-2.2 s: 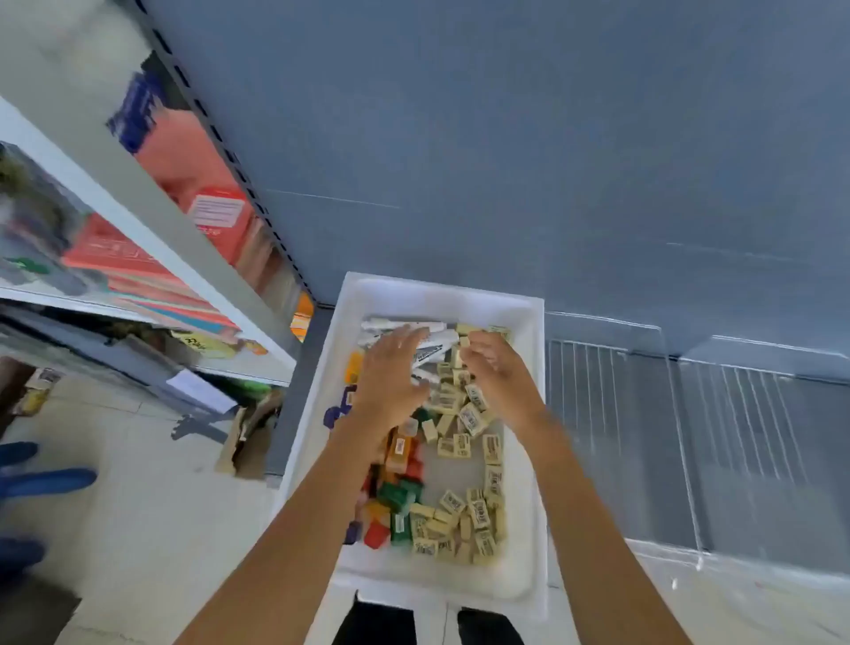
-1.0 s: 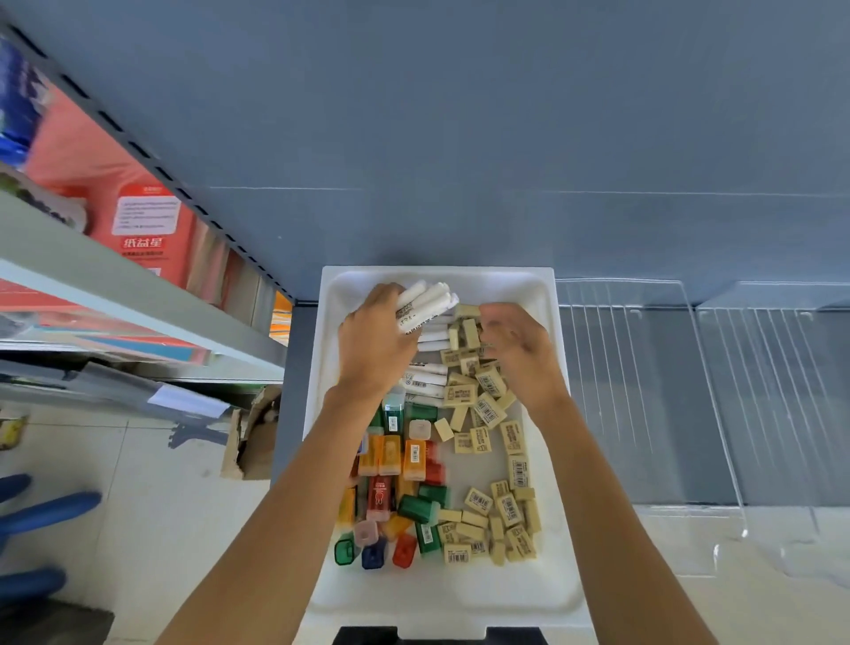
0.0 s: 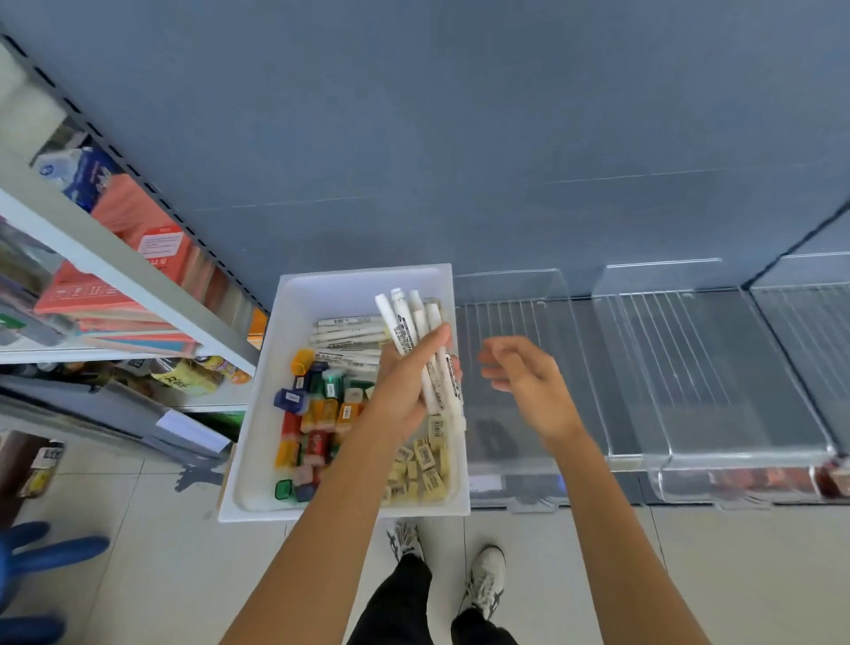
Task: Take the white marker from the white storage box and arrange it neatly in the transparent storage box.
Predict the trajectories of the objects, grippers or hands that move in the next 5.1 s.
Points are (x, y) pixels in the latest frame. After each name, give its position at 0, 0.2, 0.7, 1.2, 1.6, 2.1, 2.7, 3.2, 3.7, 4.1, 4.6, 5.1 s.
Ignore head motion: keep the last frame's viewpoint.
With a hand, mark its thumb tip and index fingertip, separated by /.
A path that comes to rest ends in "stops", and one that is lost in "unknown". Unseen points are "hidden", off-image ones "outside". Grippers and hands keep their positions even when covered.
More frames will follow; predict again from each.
bunch of white markers: (422, 352) (459, 366) (623, 422) outside outside outside outside outside outside outside outside outside
left hand: (453, 330)/(454, 341) (483, 337)/(491, 350) (674, 423)/(678, 417) outside outside outside outside outside outside outside outside outside
right hand: (498, 345)/(481, 344) (546, 357)/(532, 351) (666, 475)/(660, 471) outside outside outside outside outside outside outside outside outside

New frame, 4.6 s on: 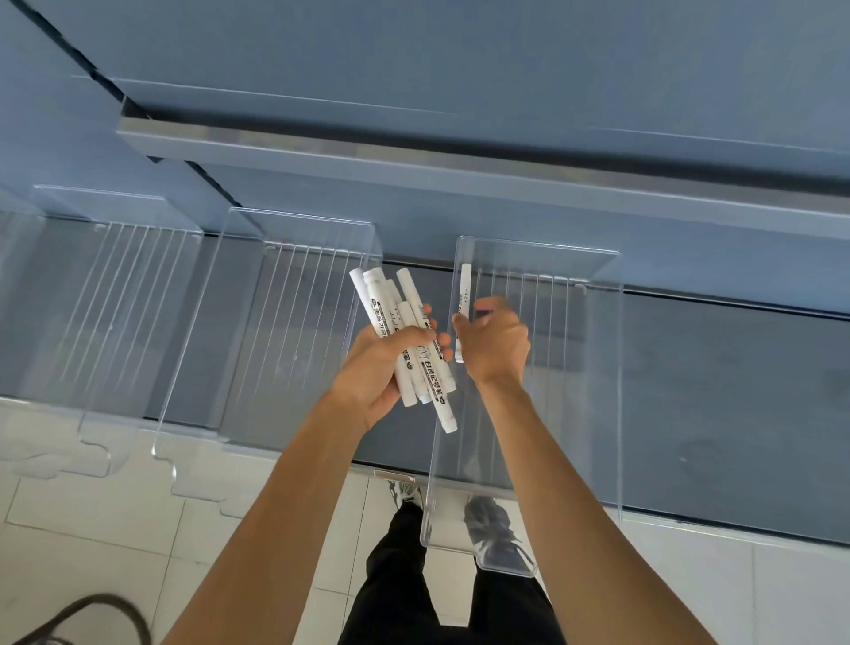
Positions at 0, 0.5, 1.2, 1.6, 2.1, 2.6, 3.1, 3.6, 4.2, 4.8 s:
bunch of white markers: (405, 340) (403, 339) (428, 347) (422, 349) (422, 326) (408, 323) (416, 333) (440, 349) (432, 335) (426, 322)
white marker: hidden hidden (473, 325) (489, 331) (490, 313) (469, 312) stops
white marker: hidden hidden hidden hidden hidden hidden hidden (484, 352) (489, 328) (477, 314)
left hand: (434, 336)/(437, 312) (433, 332)/(441, 321) (471, 341)/(470, 323) (454, 323)/(454, 327) (454, 318)/(461, 298) (439, 308)/(452, 303) (449, 322)/(452, 311) (482, 340)/(485, 325) (465, 299)/(462, 320) (457, 293)/(465, 310)
right hand: (464, 311)/(470, 311) (472, 326)/(462, 321) (473, 366)/(477, 364) (489, 360)/(487, 365) (489, 327)/(489, 333) (461, 327)/(472, 317) (483, 332)/(466, 335) (474, 357)/(485, 365) (492, 323)/(484, 338) (480, 310)/(482, 313)

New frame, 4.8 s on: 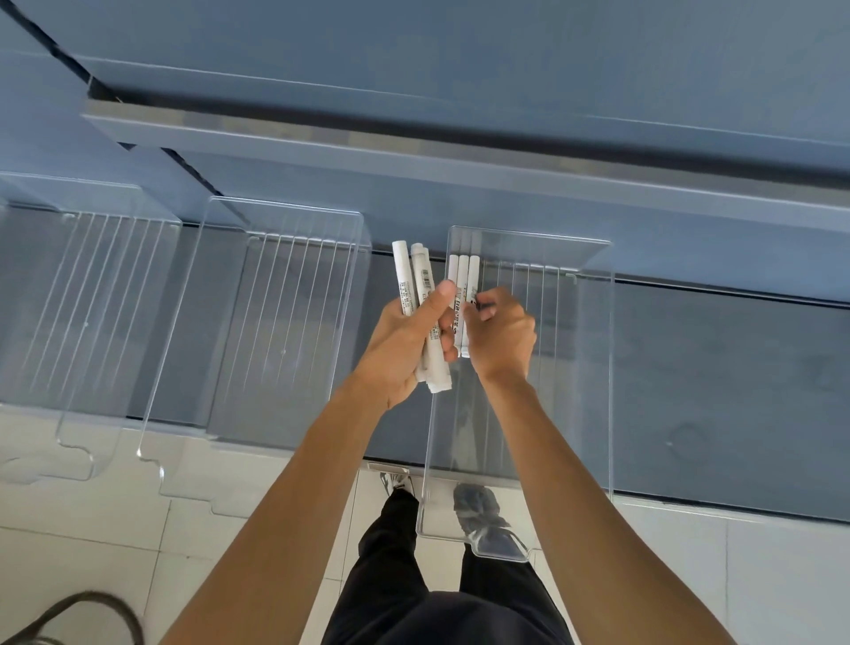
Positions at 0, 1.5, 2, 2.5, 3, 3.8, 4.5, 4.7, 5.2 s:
bunch of white markers: (422, 317) (434, 351) (441, 328) (440, 322) (463, 321) (464, 348) (463, 319) (456, 314) (452, 320)
white marker: hidden (475, 356) (488, 314) (479, 315) hidden hidden (488, 316) stops
left hand: (454, 287)/(461, 303) (444, 326)/(466, 332) (481, 329)/(467, 322) (472, 330)/(464, 312) (493, 323)/(486, 307) (499, 300)/(487, 346) (475, 310)/(479, 308) (469, 308)/(470, 303) (465, 310)/(470, 311)
right hand: (474, 302)/(476, 305) (485, 367)/(471, 351) (490, 322)/(490, 320) (479, 324)/(488, 311) (498, 328)/(477, 331) (495, 361)/(491, 361) (493, 333)/(498, 332) (489, 333)/(499, 313) (466, 359)/(484, 324)

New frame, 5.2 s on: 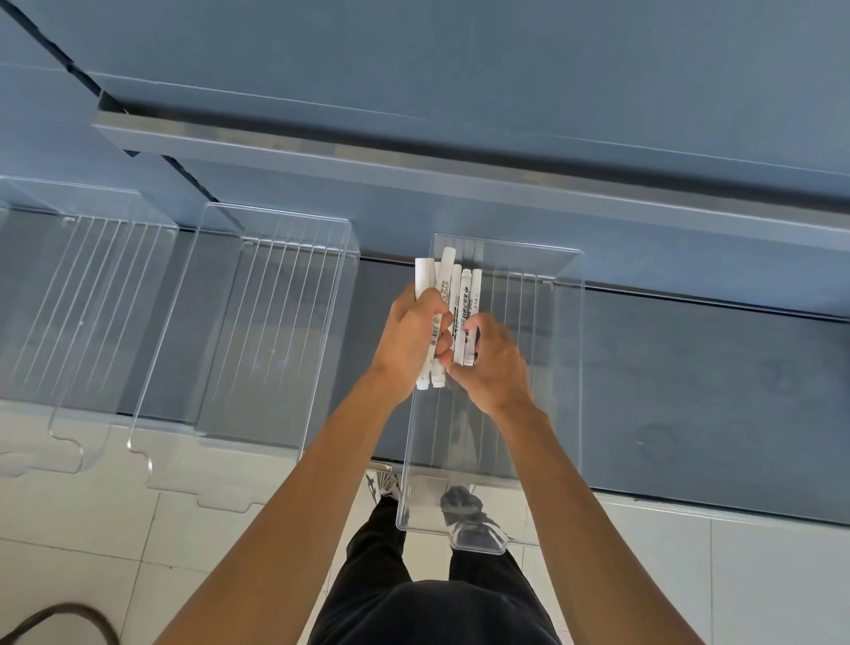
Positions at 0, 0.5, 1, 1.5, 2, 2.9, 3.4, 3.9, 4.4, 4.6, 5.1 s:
bunch of white markers: (430, 321) (432, 332) (439, 338) (436, 329) (437, 306) (440, 313) (451, 351) (440, 368) (445, 340) (444, 323) (433, 310)
white marker: (462, 317) (463, 318) (487, 322) (488, 351) (487, 327) (458, 314) stops
white marker: hidden hidden hidden hidden hidden hidden (472, 338) (490, 348) (499, 324) (483, 319) (474, 314)
left hand: (442, 311)/(447, 312) (441, 321)/(445, 319) (447, 324)/(451, 326) (443, 315)/(455, 308) (446, 294)/(446, 293) (453, 297)/(458, 292) (469, 333)/(486, 331) (460, 327)/(479, 311) (464, 323)/(465, 328) (454, 316)/(455, 316) (442, 302)/(446, 287)
right hand: (447, 360)/(464, 327) (464, 354)/(478, 343) (498, 335)/(500, 323) (505, 301)/(501, 288) (495, 316)/(493, 311) (481, 316)/(475, 301) (464, 346)/(474, 344) (485, 364)/(484, 352) (494, 333)/(496, 329) (484, 326)/(482, 324) (455, 315)/(478, 301)

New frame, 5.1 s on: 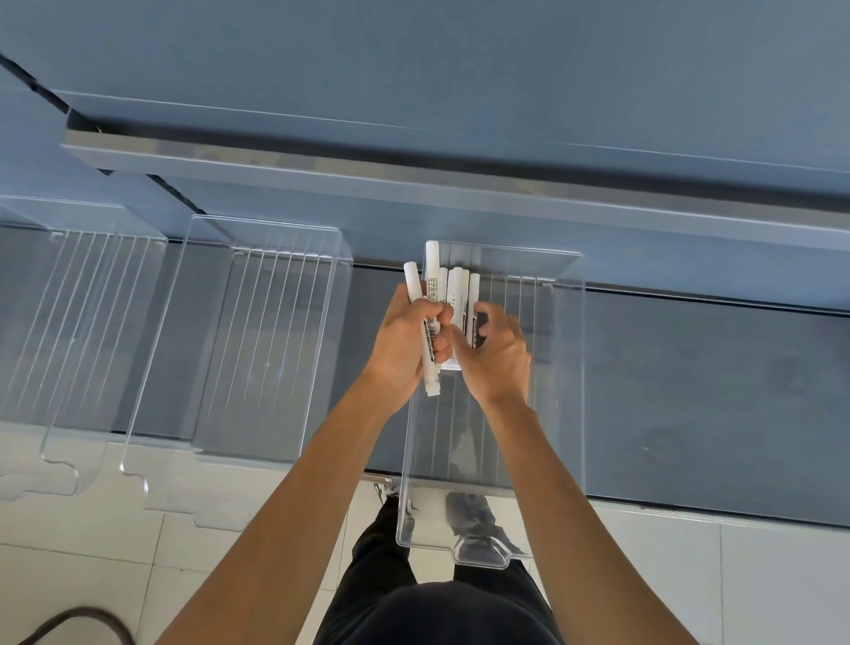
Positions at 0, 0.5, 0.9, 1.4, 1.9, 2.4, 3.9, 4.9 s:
bunch of white markers: (428, 321) (428, 325) (432, 326) (445, 350) (465, 376) hidden hidden hidden
white marker: hidden hidden hidden hidden hidden (515, 353) (498, 326) (498, 326)
white marker: hidden hidden hidden hidden hidden (449, 394) (471, 329) (525, 324)
left hand: (437, 312)/(440, 297) (440, 317)/(444, 296) (445, 319)/(448, 303) (460, 336)/(468, 321) (481, 352)/(492, 350) (467, 359)/(472, 365) (467, 333)/(485, 333) (492, 371)/(503, 346)
right hand: (452, 322)/(475, 306) (459, 325)/(478, 322) (463, 331)/(465, 323) (500, 340)/(487, 326) (484, 365)/(475, 374) (508, 368)/(502, 364) (507, 335)/(492, 333) (521, 326)/(514, 331)

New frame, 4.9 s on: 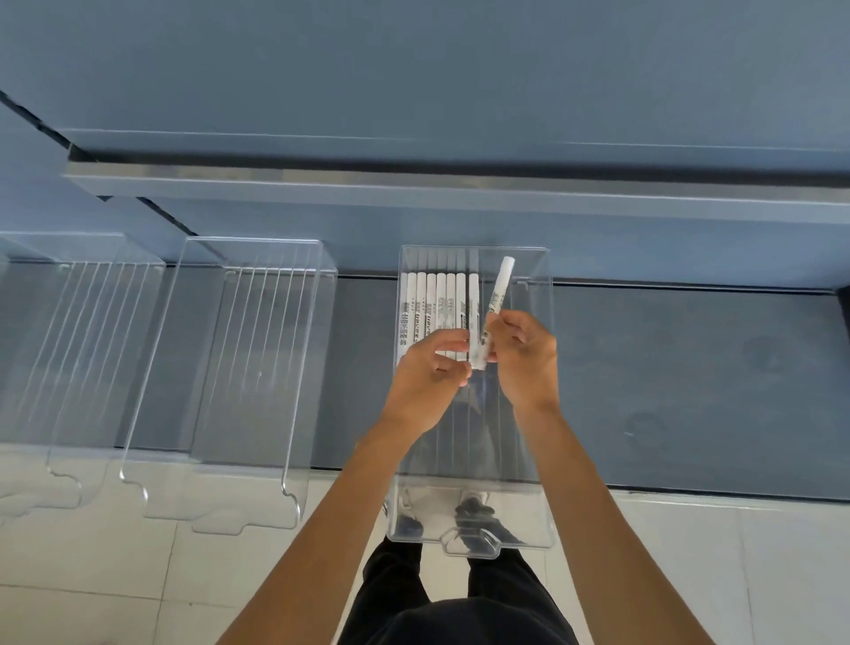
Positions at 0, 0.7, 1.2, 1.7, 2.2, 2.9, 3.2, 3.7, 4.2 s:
left hand: (465, 359)/(474, 335) (450, 334)/(471, 318) (427, 357)/(453, 337) (196, 459)/(203, 418) outside outside outside outside outside
right hand: (491, 316)/(484, 322) (479, 325)/(483, 322) (468, 346)/(469, 330) (232, 409)/(225, 386) outside outside outside outside outside

